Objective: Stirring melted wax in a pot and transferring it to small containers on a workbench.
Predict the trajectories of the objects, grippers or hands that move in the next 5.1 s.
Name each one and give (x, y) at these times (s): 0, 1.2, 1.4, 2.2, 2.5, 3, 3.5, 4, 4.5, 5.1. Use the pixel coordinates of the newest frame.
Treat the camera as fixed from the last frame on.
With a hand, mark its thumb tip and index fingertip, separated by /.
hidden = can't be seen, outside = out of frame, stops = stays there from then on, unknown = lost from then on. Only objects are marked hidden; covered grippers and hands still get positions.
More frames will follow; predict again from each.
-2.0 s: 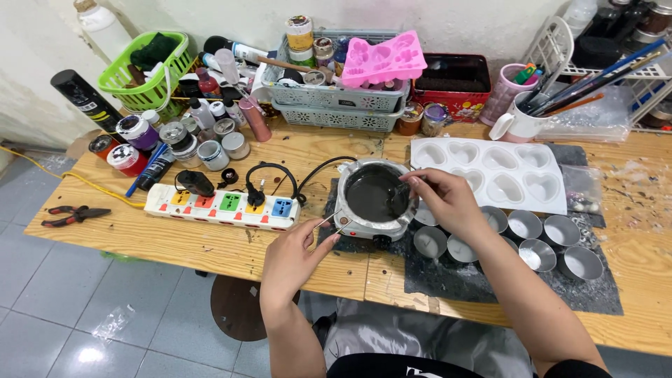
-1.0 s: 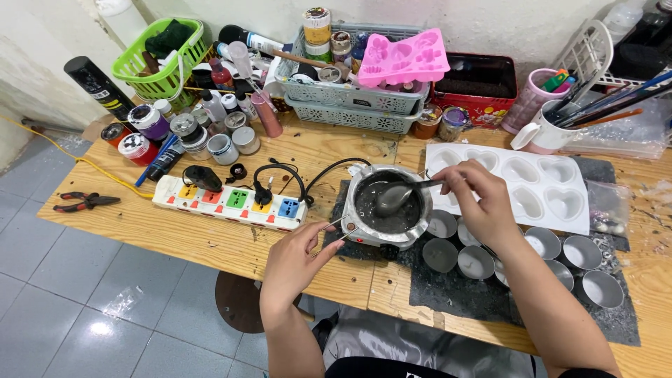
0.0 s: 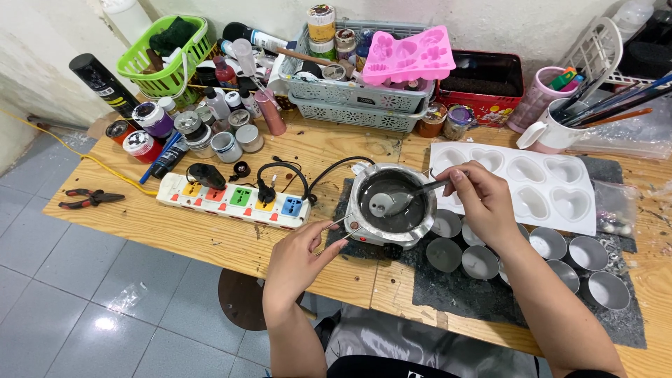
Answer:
metal spoon: (422, 190) (423, 188) (424, 186) (423, 185) (428, 195) (429, 194) (459, 165) (460, 166) (464, 179) (462, 188)
right hand: (454, 175)/(441, 177) (452, 207)/(438, 197) (454, 208)/(432, 196) (464, 202)/(429, 194) (472, 213)/(438, 203) (457, 210)/(440, 200) (509, 179)/(495, 176) (503, 187)/(494, 182) (503, 203)/(494, 200) (496, 213)/(489, 210)

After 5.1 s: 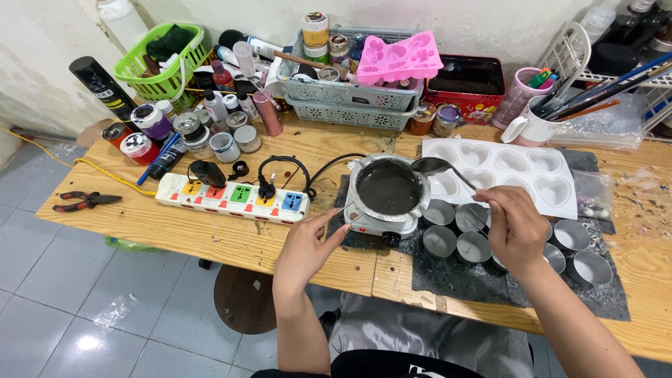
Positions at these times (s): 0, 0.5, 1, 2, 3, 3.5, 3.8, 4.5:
metal spoon: (458, 173) (428, 170) (420, 176) (421, 173) (421, 177) (422, 176) (397, 171) (402, 185)
right hand: (490, 194)/(483, 192) (465, 193)/(448, 181) (450, 197)/(420, 181) (455, 193)/(429, 180) (459, 198)/(428, 183) (428, 183)/(430, 175) (401, 179)/(400, 171) (417, 190)/(406, 186)

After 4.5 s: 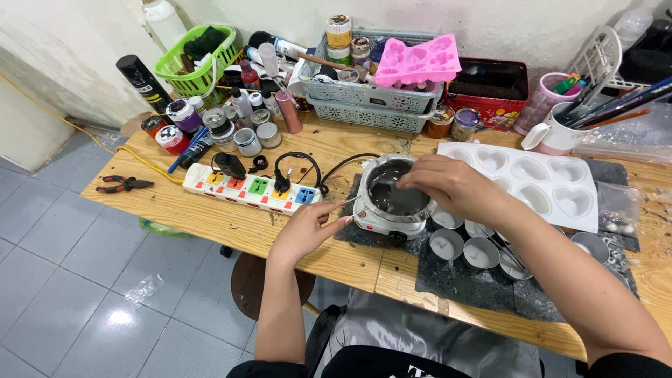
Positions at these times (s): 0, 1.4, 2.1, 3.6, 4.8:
metal spoon: (399, 184) (423, 179) (391, 168) (410, 172) (415, 184)
left hand: (350, 221)/(342, 202) (369, 237)/(395, 246) (385, 235)/(406, 259) stops
right hand: (414, 190)/(403, 185) (435, 173)/(435, 169) (393, 170)/(397, 164) (441, 191)/(416, 180) (451, 204)/(425, 193)

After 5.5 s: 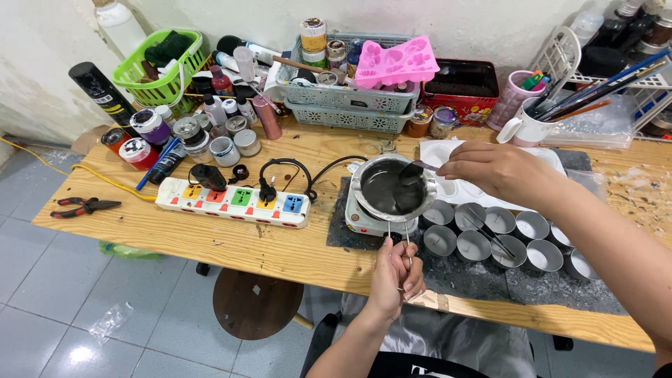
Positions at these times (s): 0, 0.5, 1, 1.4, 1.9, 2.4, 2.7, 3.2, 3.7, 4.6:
metal spoon: (430, 168) (428, 179) (435, 172) (418, 162) (421, 178) (448, 169) (456, 183) (414, 177) (418, 181) (418, 183)
left hand: (385, 236)/(410, 256) (386, 236)/(411, 256) (386, 237)/(410, 258) (388, 236)/(412, 258) (388, 237)/(414, 258) (391, 236)/(417, 256) (393, 237)/(419, 255) (394, 239)/(425, 254) (403, 240)/(435, 254) (410, 237)/(444, 246)
right hand: (470, 181)/(442, 171) (450, 188)/(436, 179) (464, 187)/(450, 176) (446, 179)/(428, 165) (457, 197)/(429, 185) (470, 191)/(465, 178) (475, 205)/(476, 198) (451, 195)/(425, 181) stops

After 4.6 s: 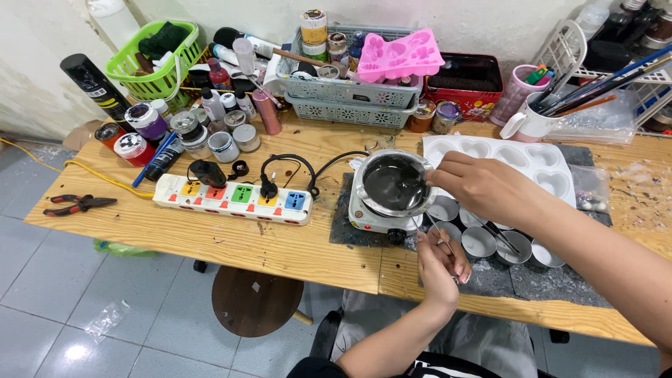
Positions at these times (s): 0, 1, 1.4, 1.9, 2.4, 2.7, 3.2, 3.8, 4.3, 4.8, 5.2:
metal spoon: (423, 177) (431, 186) (429, 168) (433, 182) (439, 175) (437, 194) (426, 188) (432, 184) (435, 192) stops
left hand: (413, 233)/(448, 241) (415, 233)/(450, 242) (406, 233)/(437, 248) (401, 233)/(432, 248) stops
right hand: (454, 193)/(430, 178) (443, 186)/(441, 178) (452, 165)/(445, 160) (451, 175)/(438, 176) (459, 181)/(453, 171) (452, 187)/(444, 188) (468, 174)/(451, 180) (477, 168)/(460, 175) (478, 177)/(461, 183) (478, 187)/(461, 189) (477, 200)/(463, 200)

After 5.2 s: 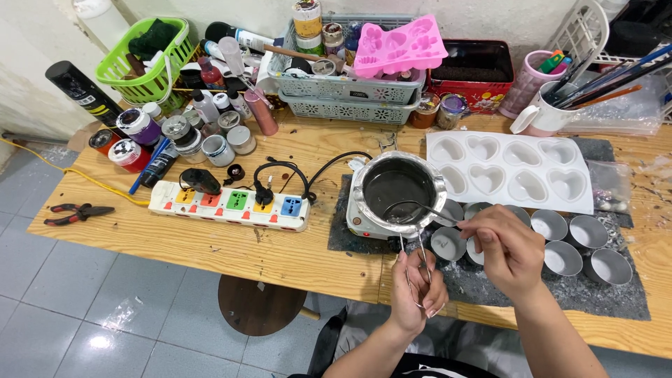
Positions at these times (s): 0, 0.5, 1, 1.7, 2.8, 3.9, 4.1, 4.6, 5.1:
metal spoon: (432, 211) (433, 220) (435, 222) (437, 224) (440, 207) (442, 209) (445, 201) (577, 243) outside
right hand: (478, 224)/(464, 222) (466, 246)/(465, 240) (470, 245)/(467, 242) (477, 258)/(467, 244) (502, 198)/(481, 204) (493, 201)/(475, 203) (505, 183)/(481, 192) (667, 264)/(633, 262) outside

